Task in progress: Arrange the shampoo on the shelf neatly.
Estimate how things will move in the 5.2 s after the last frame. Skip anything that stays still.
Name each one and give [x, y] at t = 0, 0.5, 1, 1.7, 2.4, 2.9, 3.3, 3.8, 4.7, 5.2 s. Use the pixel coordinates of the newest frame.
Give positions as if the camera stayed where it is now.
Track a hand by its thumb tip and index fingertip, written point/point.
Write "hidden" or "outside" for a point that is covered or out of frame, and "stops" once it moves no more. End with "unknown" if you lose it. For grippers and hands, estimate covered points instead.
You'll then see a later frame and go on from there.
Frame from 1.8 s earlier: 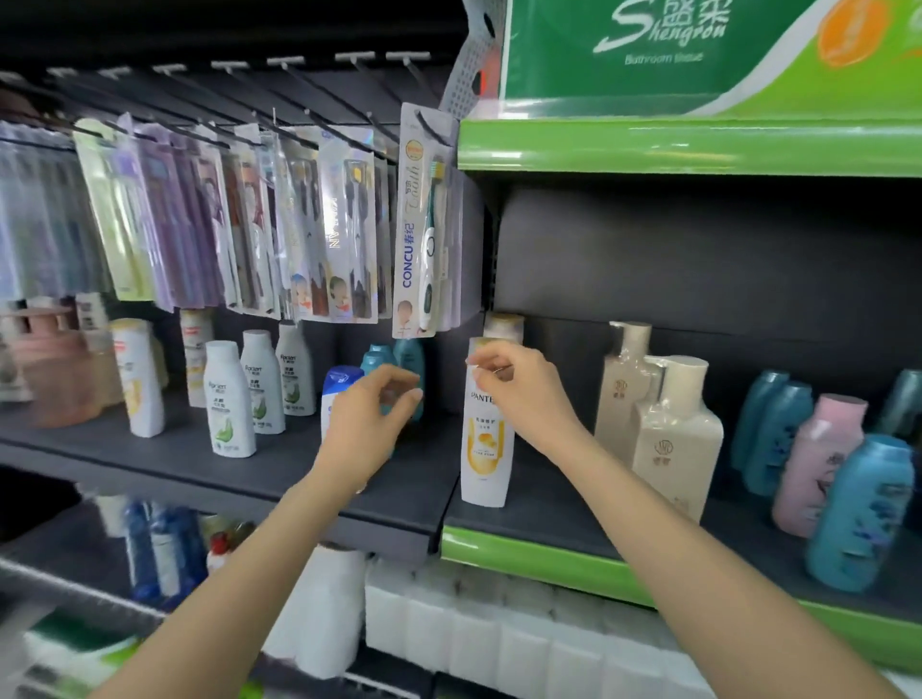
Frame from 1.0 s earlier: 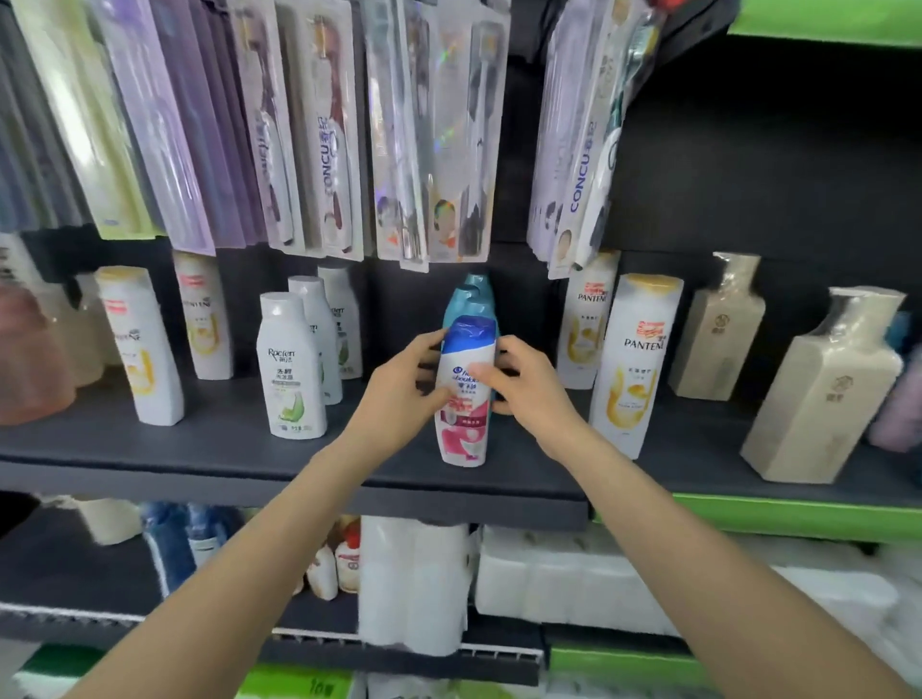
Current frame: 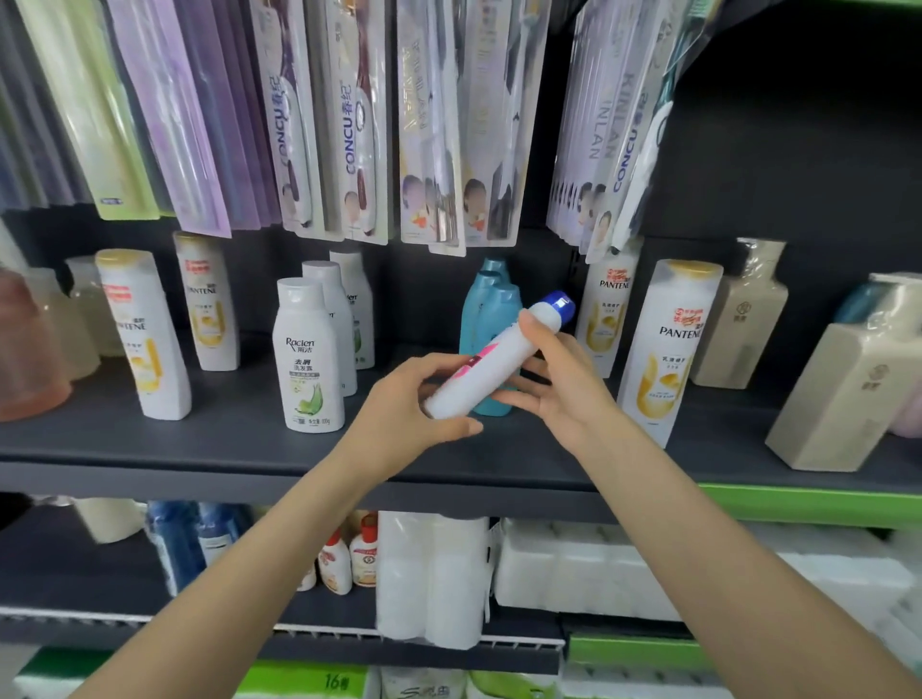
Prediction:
white and pink shampoo bottle with blue cap: [494, 360] [474, 371] [492, 368] [510, 379] [512, 380] [513, 381] stops
teal shampoo bottle: [494, 346] [494, 346] [494, 346] [494, 346] [494, 346] [482, 341] [458, 356] [473, 403] [425, 405] [308, 405]
left hand: [483, 421]/[476, 358] [430, 385]/[441, 372] [468, 412]/[462, 355] [506, 385]/[503, 286] [461, 332]/[483, 306] [501, 328]/[499, 297] [474, 321]/[475, 287] [493, 347]/[498, 297] [403, 529]/[386, 377] [223, 441]/[261, 412]
right hand: [517, 318]/[513, 327] [525, 327]/[521, 325] [505, 326]/[517, 339] [514, 353]/[509, 314] [531, 326]/[530, 292] [528, 323]/[522, 303] [525, 326]/[517, 303] [503, 377]/[499, 322] [442, 362]/[447, 369] [333, 335]/[372, 344]

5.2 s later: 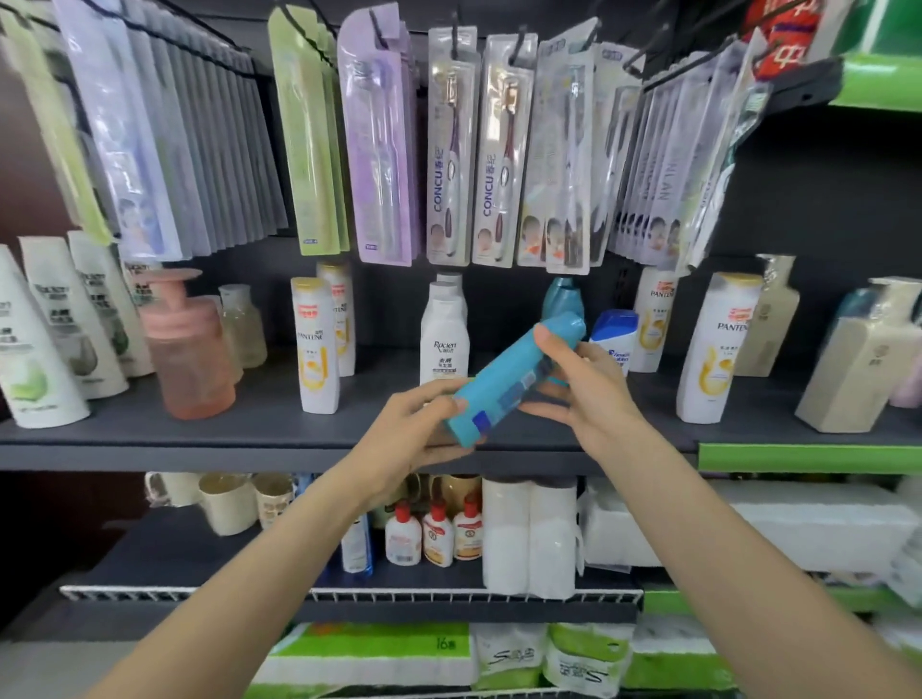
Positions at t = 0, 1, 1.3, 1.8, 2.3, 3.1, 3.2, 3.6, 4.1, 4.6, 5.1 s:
teal shampoo bottle: [514, 379] [520, 370] [553, 350] [563, 336] [586, 341] [586, 351] stops
teal shampoo bottle: [565, 317] [565, 317] [565, 317] [565, 317] [565, 317] [556, 334] [556, 334] [549, 336] [535, 350] [545, 364] [544, 355]
left hand: [465, 404]/[487, 384] [506, 429]/[512, 365] [549, 351]/[532, 295] [555, 348]/[540, 325] [578, 355]/[568, 334] [558, 307]/[571, 282] [557, 304]/[565, 284] [561, 313]/[552, 287] [554, 309]/[540, 275] [550, 363]/[541, 317] [532, 390]/[527, 357]
right hand: [533, 330]/[536, 339] [541, 329]/[542, 334] [556, 320]/[554, 304] [601, 318]/[599, 294] [606, 324]/[604, 301] [589, 326]/[588, 291] [589, 326]/[588, 291] [589, 327]/[588, 290] [576, 323]/[575, 291] [558, 342]/[554, 338] [577, 324]/[556, 330]

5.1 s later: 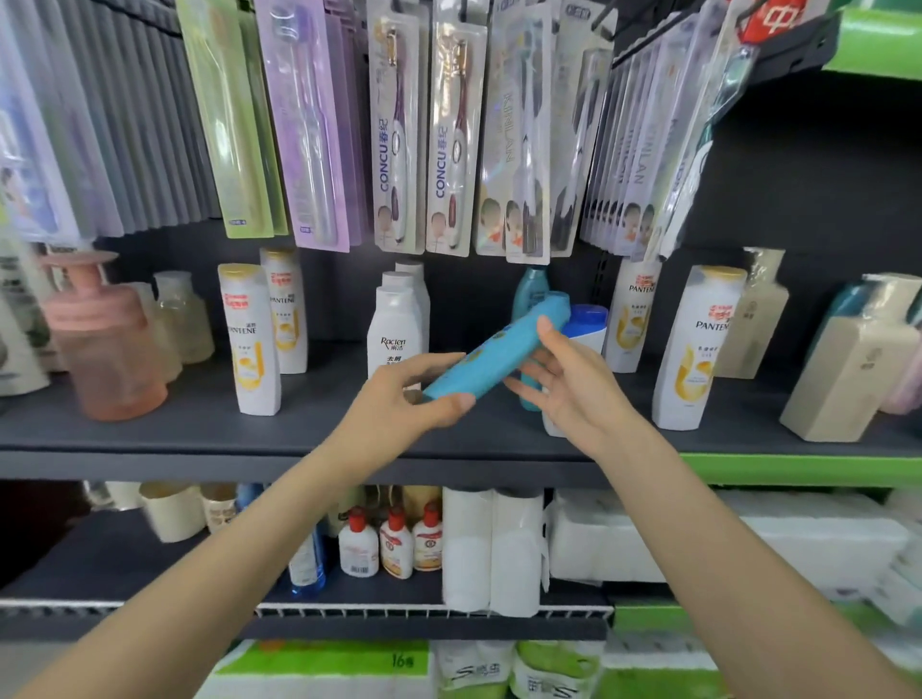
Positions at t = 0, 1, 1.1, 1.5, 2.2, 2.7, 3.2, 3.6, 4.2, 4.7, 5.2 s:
teal shampoo bottle: [534, 375] [534, 375] [534, 375] [539, 363] [545, 345] [547, 338] stops
teal shampoo bottle: [497, 355] [505, 335] [509, 329] [538, 327] [518, 317] [534, 310] stops
teal shampoo bottle: [530, 298] [530, 298] [530, 298] [530, 298] [530, 298] [530, 298] hidden hidden hidden [515, 309] [509, 309]
left hand: [474, 397]/[474, 358] [489, 392]/[484, 334] [495, 380]/[486, 319] [528, 336]/[519, 280] [506, 335]/[496, 297] [525, 330]/[518, 296] [526, 329]/[526, 296] [519, 319]/[523, 290] [499, 301]/[525, 276] [508, 293]/[519, 272] [518, 297]/[509, 269]
right hand: [532, 321]/[511, 327] [517, 305]/[515, 310] [521, 305]/[518, 301] [528, 320]/[526, 293] [559, 295]/[551, 282] [554, 298]/[550, 290] [557, 295]/[554, 285] stops

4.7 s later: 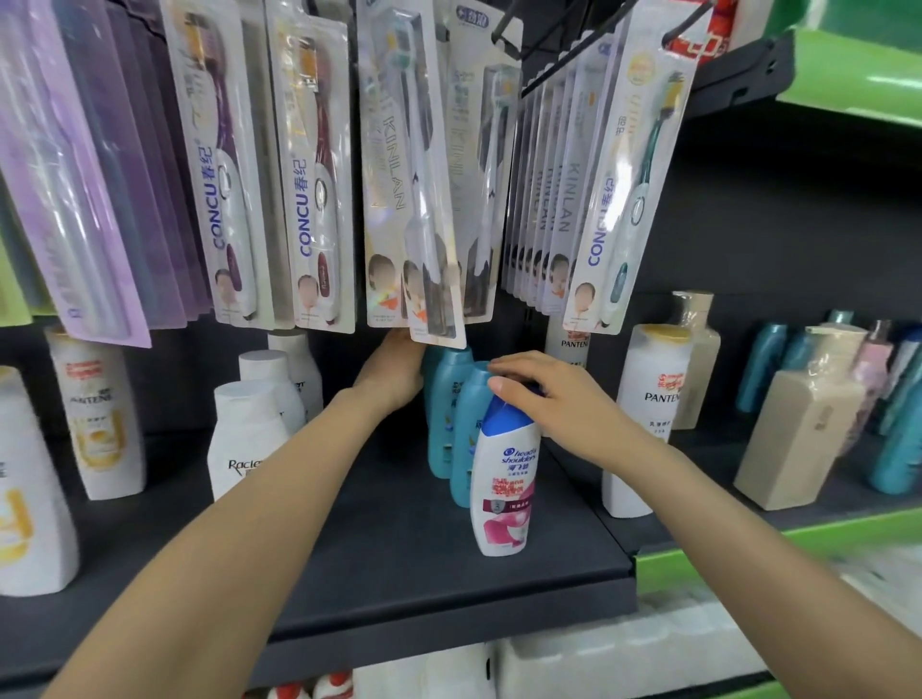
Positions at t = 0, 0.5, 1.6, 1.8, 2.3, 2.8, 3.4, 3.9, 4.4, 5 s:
teal shampoo bottle: [432, 378] [424, 380] [401, 467] [396, 502] [383, 488] [387, 482] [394, 474] [403, 463] [421, 488] [397, 463]
left hand: [422, 360]/[434, 332] [433, 365]/[421, 330] [418, 419]/[410, 376] [395, 432]/[394, 383] [393, 616]/[379, 456] [298, 508]/[334, 481] [306, 528]/[325, 480] [406, 581]/[395, 438] [408, 427]/[398, 352] [403, 418]/[392, 359]
right hand: [489, 377]/[479, 361] [488, 376]/[479, 359] [408, 474]/[409, 421] [392, 481]/[392, 452] [404, 438]/[400, 440] [441, 425]/[429, 413] [439, 410]/[435, 402] [423, 414]/[416, 399] [432, 441]/[412, 416] [470, 393]/[462, 360]

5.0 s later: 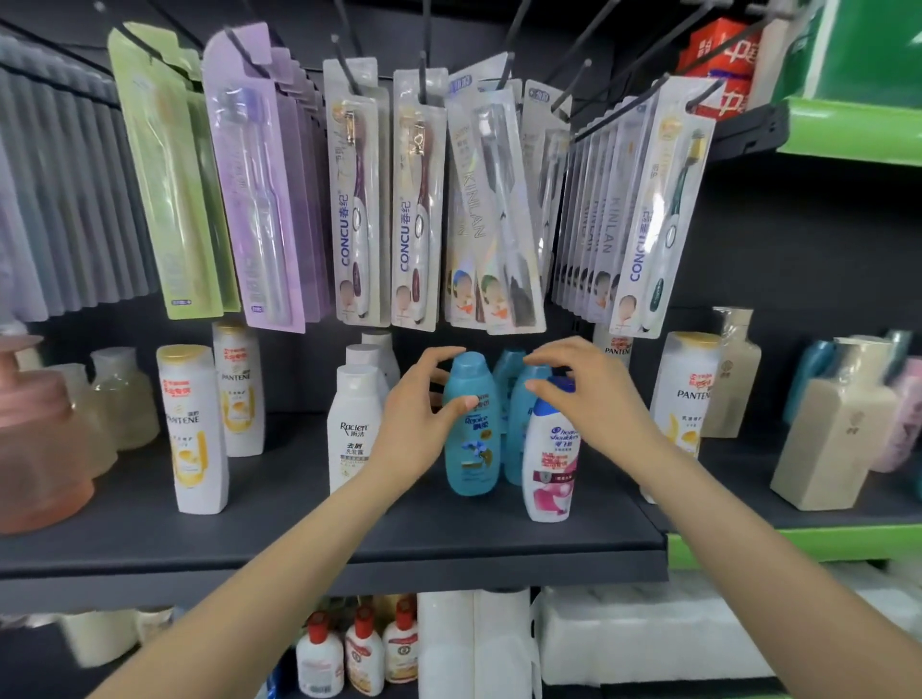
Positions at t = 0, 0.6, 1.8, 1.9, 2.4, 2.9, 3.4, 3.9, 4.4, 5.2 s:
teal shampoo bottle: [471, 424] [459, 395] [481, 390] [481, 390] [485, 387] stops
white Rocien shampoo bottle: [356, 435] [356, 435] [356, 435] [356, 435] [356, 435] [356, 435] [356, 435] [356, 441] [327, 445] [249, 464]
left hand: [474, 394]/[468, 349] [462, 370]/[452, 339] [479, 387]/[473, 366] [479, 386]/[474, 364] [481, 382]/[479, 363] [467, 368]/[462, 365] [379, 417]/[379, 416] [335, 437]/[338, 403] [298, 450]/[311, 406] [167, 487]/[172, 454]
right hand: [526, 378]/[520, 353] [524, 366]/[512, 346] [539, 367]/[528, 355] [539, 366]/[527, 354] [539, 367]/[526, 355] [545, 354]/[532, 343] [430, 422]/[420, 403] [360, 424]/[370, 400] [334, 416]/[341, 420] [320, 431]/[313, 435]

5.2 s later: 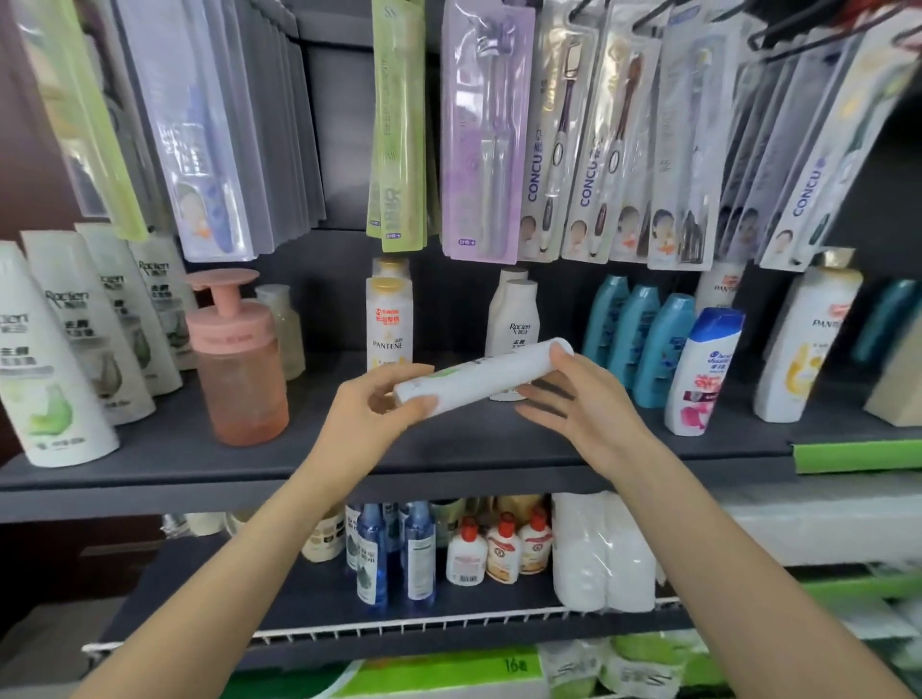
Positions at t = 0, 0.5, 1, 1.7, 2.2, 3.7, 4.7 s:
white Rocien shampoo bottle: [483, 379] [481, 378] [485, 375] [524, 363] [535, 367] [536, 363] [546, 373]
white Rocien shampoo bottle: [514, 334] [514, 334] [514, 334] [514, 334] [514, 334] [481, 357] [528, 376]
left hand: [434, 396]/[438, 368] [420, 379]/[429, 365] [430, 388]/[431, 365] [514, 423]/[487, 343] [531, 370]/[514, 340] [494, 347]/[475, 326] [523, 423]/[521, 355]
right hand: [547, 350]/[531, 355] [546, 335]/[554, 363] [546, 345]/[540, 357] [557, 321]/[552, 319] [535, 325]/[532, 296] [539, 340]/[540, 310] [566, 315]/[548, 316]

